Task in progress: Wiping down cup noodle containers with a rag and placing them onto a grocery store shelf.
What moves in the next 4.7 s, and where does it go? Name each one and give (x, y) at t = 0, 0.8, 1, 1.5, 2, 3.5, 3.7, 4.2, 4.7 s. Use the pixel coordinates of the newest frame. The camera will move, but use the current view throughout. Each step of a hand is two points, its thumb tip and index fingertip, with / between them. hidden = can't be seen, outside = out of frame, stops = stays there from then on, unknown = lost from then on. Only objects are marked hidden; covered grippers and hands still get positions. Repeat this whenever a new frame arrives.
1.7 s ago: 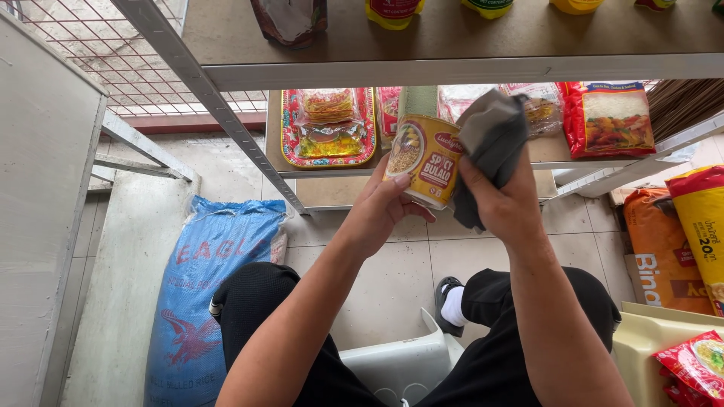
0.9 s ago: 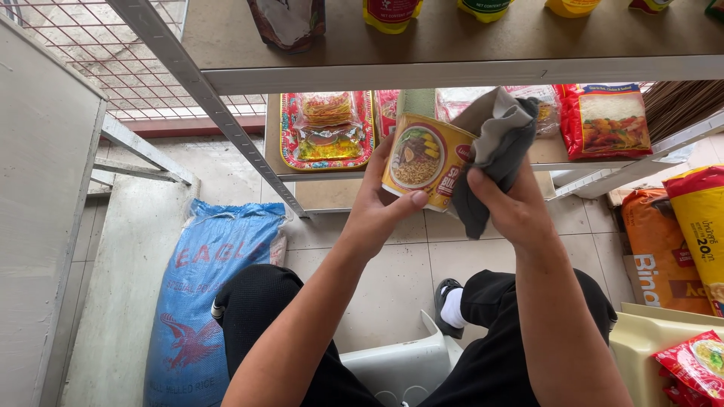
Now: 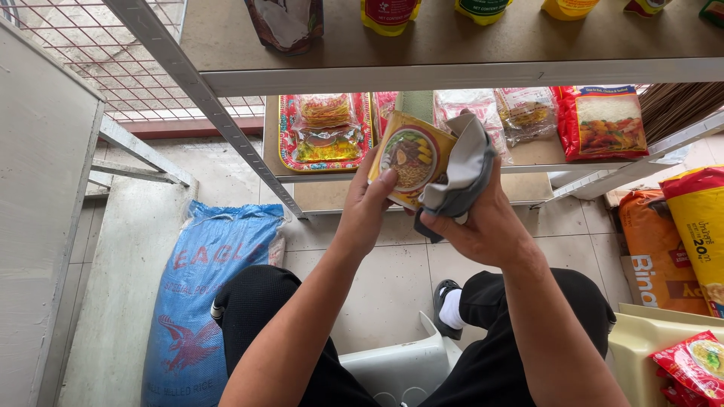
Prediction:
yellow cup noodle container: (413, 161) (414, 158) (430, 169) (429, 169) (430, 168) (413, 166) (409, 163) (407, 159) (403, 163)
gray rag: (460, 170) (455, 174) (510, 151) (510, 153) (505, 154) (474, 162) (450, 169) (444, 167) (468, 150)
left hand: (393, 173)/(397, 143) (402, 173)/(400, 143) (414, 181)/(412, 150) (420, 185)/(408, 147) (426, 189)/(408, 143) (398, 168)/(398, 148) (403, 173)/(400, 150) (396, 169)/(395, 146) (397, 173)/(386, 142)
right hand: (424, 211)/(468, 135) (428, 207)/(470, 138) (466, 168)/(485, 143) (468, 165)/(482, 155) (464, 170)/(482, 152) (438, 176)/(458, 152) (420, 189)/(459, 140) (414, 197)/(468, 122) (435, 169)/(453, 141)

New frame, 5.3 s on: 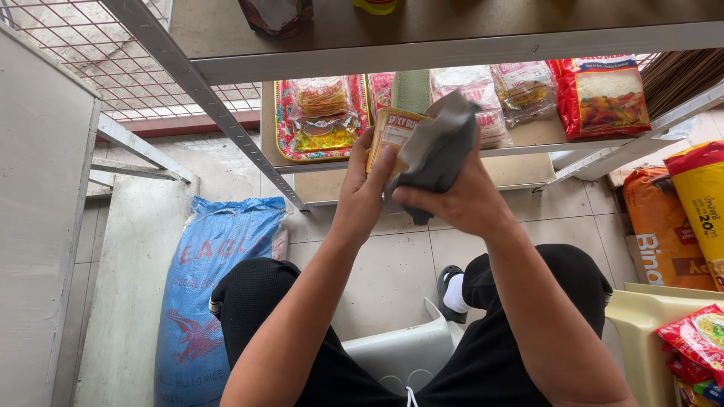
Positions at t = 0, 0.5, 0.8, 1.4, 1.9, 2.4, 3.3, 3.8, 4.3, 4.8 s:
yellow cup noodle container: (399, 148) (403, 150) (418, 156) (411, 158) (409, 159) (409, 160) (407, 155) (405, 159) (408, 160) (411, 159)
gray rag: (438, 150) (440, 152) (492, 132) (484, 140) (482, 142) (477, 145) (451, 152) (462, 146) stops
left hand: (388, 153)/(382, 127) (385, 154)/(379, 126) (406, 166)/(388, 124) (413, 178)/(388, 132) (399, 169)/(382, 122) (400, 165)/(388, 127) (395, 157)/(383, 126) (401, 161)/(386, 134) (397, 155)/(385, 131) (415, 169)/(395, 133)
right hand: (411, 173)/(441, 121) (412, 173)/(441, 123) (450, 140)/(457, 130) (441, 153)/(451, 137) (440, 153)/(443, 129) (438, 153)/(449, 139) (413, 170)/(448, 130) (425, 162)/(451, 136) (426, 156)/(463, 123) (425, 159)/(460, 126)

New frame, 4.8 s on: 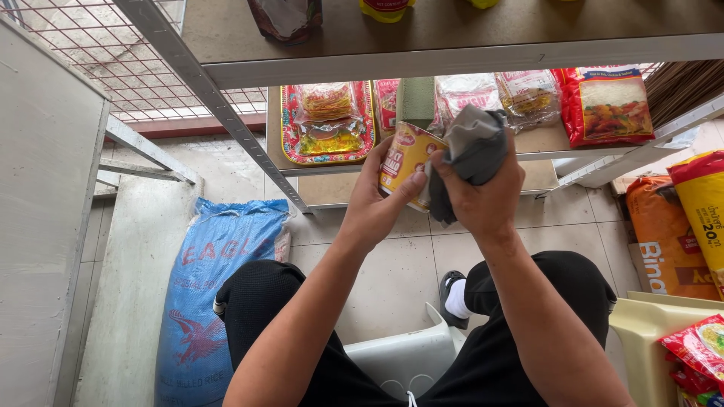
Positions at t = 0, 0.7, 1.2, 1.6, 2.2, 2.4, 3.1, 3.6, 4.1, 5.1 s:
yellow cup noodle container: (413, 165) (409, 156) (409, 162) (416, 171) (419, 185) (419, 189) (399, 179) (393, 174) (397, 144) (391, 159)
gray rag: (468, 153) (452, 158) (463, 151) (491, 144) (480, 146) (495, 144) (427, 172) (413, 175) (380, 210) (424, 159)
left hand: (417, 174)/(397, 139) (412, 178)/(389, 137) (403, 169)/(389, 133) (401, 168)/(391, 134) (420, 183)/(401, 141) (428, 211)/(399, 143) (415, 218)/(396, 140) (401, 202)/(383, 134) (404, 197)/(380, 134) (410, 192)/(379, 122)
right hand: (427, 165)/(461, 133) (425, 174)/(456, 125) (434, 171)/(462, 129) (450, 159)/(463, 143) (450, 158)/(462, 138) (488, 145)/(472, 124) (412, 212)/(415, 142) (395, 217)/(413, 133) (379, 244)/(385, 155) (404, 202)/(412, 137)

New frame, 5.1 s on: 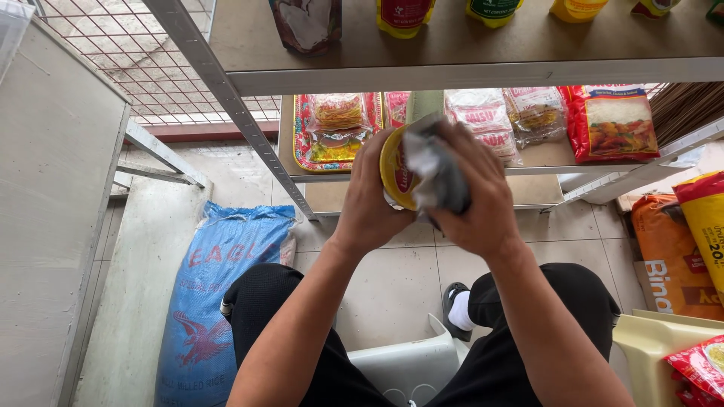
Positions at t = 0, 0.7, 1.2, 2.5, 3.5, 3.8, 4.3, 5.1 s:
yellow cup noodle container: (404, 168) (439, 81) (449, 90) (410, 102) (497, 154) (489, 146) (471, 122) (445, 148)
gray rag: (436, 170) (430, 171) (446, 163) (442, 169) (562, 175) (547, 173) (566, 151) (558, 145)
left hand: (420, 202)/(394, 133) (444, 154)/(427, 62) (455, 158)/(429, 67) (381, 119)/(437, 106) (514, 205)/(446, 100) (513, 203)/(447, 102) (492, 191)/(422, 83) (402, 126)/(442, 115)
right hand: (415, 210)/(426, 148) (435, 210)/(427, 115) (433, 204)/(436, 123) (425, 206)/(456, 134) (580, 130)/(534, 112) (564, 128)/(534, 115) (599, 112)/(571, 99) (549, 195)/(553, 126)

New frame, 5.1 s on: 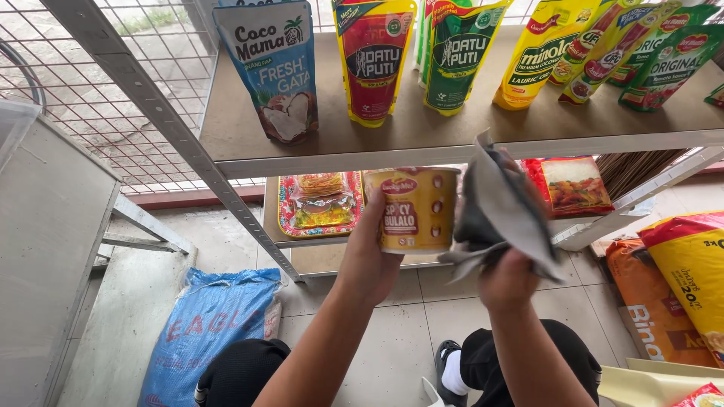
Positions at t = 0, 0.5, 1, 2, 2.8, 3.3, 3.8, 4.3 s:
yellow cup noodle container: (412, 209) (411, 210) (412, 215) (402, 210) (394, 201) (392, 216) (389, 205) (417, 231)
gray rag: (499, 211) (510, 238) (478, 291) (447, 271) (481, 251) (431, 254) (429, 272) (485, 234)
left hand: (372, 192)/(408, 180) (366, 187)/(405, 175) (378, 199)/(419, 191) (373, 200)/(410, 191) (353, 188)/(396, 180) (369, 199)/(406, 189) (350, 191)/(405, 181) (402, 217)/(416, 195)
right hand: (495, 255)/(495, 194) (544, 274)/(485, 213) (443, 297)/(450, 268) (440, 261)/(442, 231) (567, 279)/(477, 229) (475, 296)/(424, 247) (500, 307)/(431, 250) (544, 261)/(493, 210)

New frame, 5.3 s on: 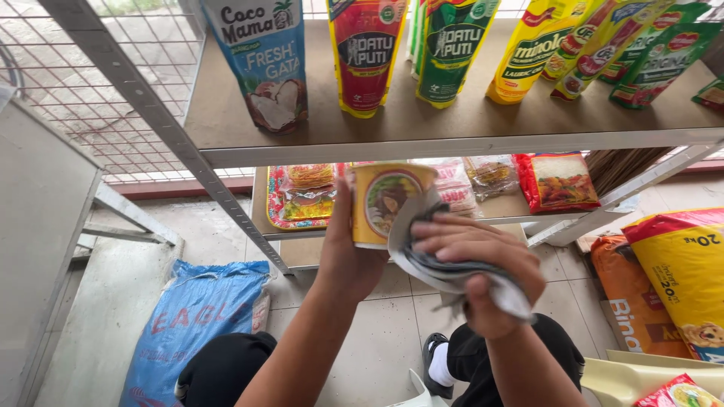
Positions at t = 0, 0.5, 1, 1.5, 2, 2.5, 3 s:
yellow cup noodle container: (388, 203) (388, 198) (377, 200) (397, 202) (390, 190) (405, 192) (380, 54)
gray rag: (450, 258) (477, 280) (460, 265) (429, 234) (435, 251) (478, 231) (444, 250)
left hand: (338, 186)/(390, 174) (347, 184)/(390, 173) (385, 209)/(385, 175) (419, 251)/(384, 172) (412, 247)/(363, 161) (389, 196)/(397, 154) (323, 44)/outside
right hand: (476, 272)/(446, 245) (536, 280)/(465, 256) (525, 240)/(461, 232) (442, 295)/(414, 230) (478, 278)/(422, 229) (523, 196)/(510, 182) (469, 209)/(451, 207)

